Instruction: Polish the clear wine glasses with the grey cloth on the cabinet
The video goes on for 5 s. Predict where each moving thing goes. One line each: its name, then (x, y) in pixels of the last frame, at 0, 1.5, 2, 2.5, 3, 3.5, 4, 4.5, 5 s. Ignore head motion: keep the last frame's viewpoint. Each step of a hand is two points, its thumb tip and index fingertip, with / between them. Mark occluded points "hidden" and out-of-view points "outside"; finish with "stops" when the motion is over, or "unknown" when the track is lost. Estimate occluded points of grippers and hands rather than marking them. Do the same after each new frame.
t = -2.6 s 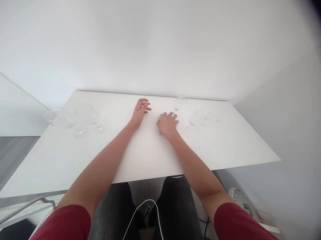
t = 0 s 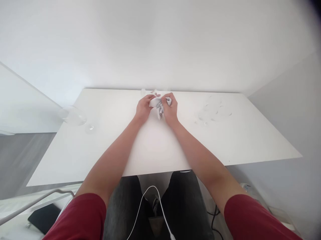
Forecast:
grey cloth: (160, 106) (168, 104) (163, 101) (155, 104) (160, 99) (161, 98) (157, 100) (171, 99) (170, 98)
clear wine glass: (156, 95) (139, 93) (145, 94) (147, 94) (152, 93) (153, 93) (152, 95) (162, 100) (164, 102)
left hand: (152, 97)/(156, 97) (137, 91)/(138, 91) (144, 92)/(144, 91) (147, 92)/(149, 92) (153, 94)/(153, 90) (153, 94)/(153, 91) (154, 96)/(153, 93) (152, 94)/(160, 101) (163, 110)/(165, 114)
right hand: (164, 96)/(163, 101) (177, 94)/(174, 96) (172, 94)/(167, 95) (151, 112)/(155, 90) (159, 102)/(161, 87) (160, 100)/(161, 89) (160, 99)/(159, 92) (176, 94)/(173, 92) (177, 94)/(175, 95)

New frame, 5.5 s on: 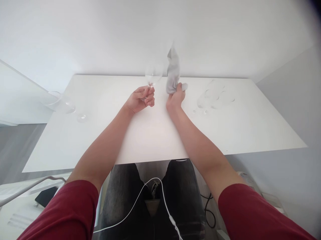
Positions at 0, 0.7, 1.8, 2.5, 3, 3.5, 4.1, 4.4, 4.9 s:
grey cloth: (173, 72) (161, 86) (164, 85) (161, 85) (144, 100) (155, 88) (160, 88) (158, 91) (162, 86)
clear wine glass: (153, 78) (158, 91) (158, 92) (155, 86) (140, 84) (135, 84) (146, 83) (147, 84) (140, 81)
left hand: (154, 89)/(151, 96) (157, 94)/(153, 99) (160, 98)/(152, 105) (146, 81)/(148, 84) (141, 75)/(147, 82) (128, 72)/(139, 75) (146, 85)/(146, 74) (144, 86)/(146, 75) (136, 78)/(139, 68)
right hand: (179, 81)/(177, 81) (166, 79)/(164, 81) (167, 78)/(168, 75) (164, 75)/(158, 80) (141, 93)/(144, 93) (158, 82)/(157, 84) (166, 76)/(159, 83) (160, 79)/(156, 84) (164, 80)/(160, 84)

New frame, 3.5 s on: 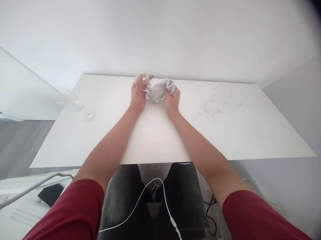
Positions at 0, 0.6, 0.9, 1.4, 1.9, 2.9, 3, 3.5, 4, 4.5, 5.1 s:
grey cloth: (161, 90) (167, 90) (165, 93) (169, 88) (150, 100) (163, 94) (162, 95) (164, 94) (153, 95) (68, 114) (156, 94)
clear wine glass: (144, 85) (154, 84) (156, 86) (150, 83) (151, 85) (195, 90) (197, 92) (203, 95) stops
clear wine glass: (73, 104) (73, 104) (73, 104) (73, 104) (73, 104) (73, 104) (73, 104) (73, 104) (73, 104) (70, 104) (154, 77)
left hand: (137, 74)/(147, 76) (155, 87)/(155, 76) (153, 88)/(155, 77) (144, 79)/(148, 70) (153, 82)/(152, 76) (156, 85)/(155, 84) (156, 85)/(155, 85) (155, 85)/(155, 87) (134, 80)/(136, 89) (136, 80)/(135, 91) (139, 79)/(146, 76)
right hand: (165, 85)/(164, 86) (174, 79)/(166, 85) (168, 81)/(163, 86) (172, 83)/(166, 86) (148, 104)/(144, 101) (163, 97)/(168, 97) (163, 97)/(166, 97) (165, 97)/(169, 96) (154, 99)/(148, 89) (81, 114)/(61, 107) (168, 80)/(166, 80)

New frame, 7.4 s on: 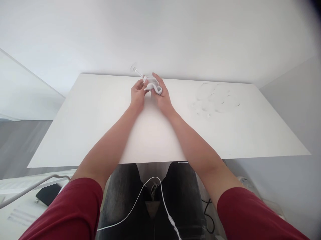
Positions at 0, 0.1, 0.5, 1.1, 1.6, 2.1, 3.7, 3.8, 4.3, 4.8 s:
grey cloth: (153, 85) (157, 86) (155, 88) (160, 83) (160, 85) (171, 85) (158, 89) (159, 88) (154, 89) (147, 96)
clear wine glass: (146, 79) (149, 79) (147, 80) (152, 77) (152, 83) (163, 91) (161, 87) (162, 88) (155, 83) (145, 82)
left hand: (149, 80)/(148, 80) (150, 81)/(149, 78) (148, 79)/(151, 79) (153, 83)/(154, 77) (152, 83)/(153, 76) (157, 85)/(162, 89) (161, 99)/(158, 95) (160, 99)/(157, 93) unknown
right hand: (153, 86)/(154, 74) (158, 83)/(158, 72) (155, 86)/(154, 74) (164, 81)/(162, 72) (163, 81)/(161, 74) (175, 80)/(171, 79) (162, 82)/(160, 82) (161, 82)/(161, 81) (159, 82)/(152, 90) (151, 87)/(149, 94)

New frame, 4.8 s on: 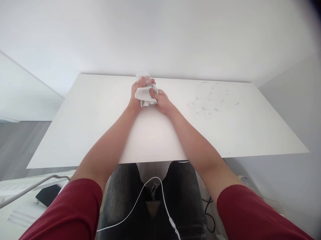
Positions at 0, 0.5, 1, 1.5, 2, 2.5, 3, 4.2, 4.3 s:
grey cloth: (146, 95) (151, 93) (153, 95) (153, 95) (147, 102) hidden hidden hidden hidden
clear wine glass: (144, 81) (139, 79) (143, 79) (139, 79) (141, 84) (137, 82) (121, 86) stops
left hand: (143, 76)/(151, 79) (135, 75)/(141, 70) (142, 80)/(144, 69) (144, 79)/(136, 65) (148, 81)/(132, 68) (133, 100)/(130, 93) (132, 117)/(131, 108) (199, 118)/(192, 110) (198, 117)/(193, 110)
right hand: (150, 87)/(148, 94) (157, 80)/(152, 82) (155, 83)/(154, 87) (155, 93)/(150, 88) (147, 102)/(142, 103) (145, 103)/(137, 95) (129, 108)/(124, 101) (202, 119)/(199, 108) (202, 119)/(199, 108)

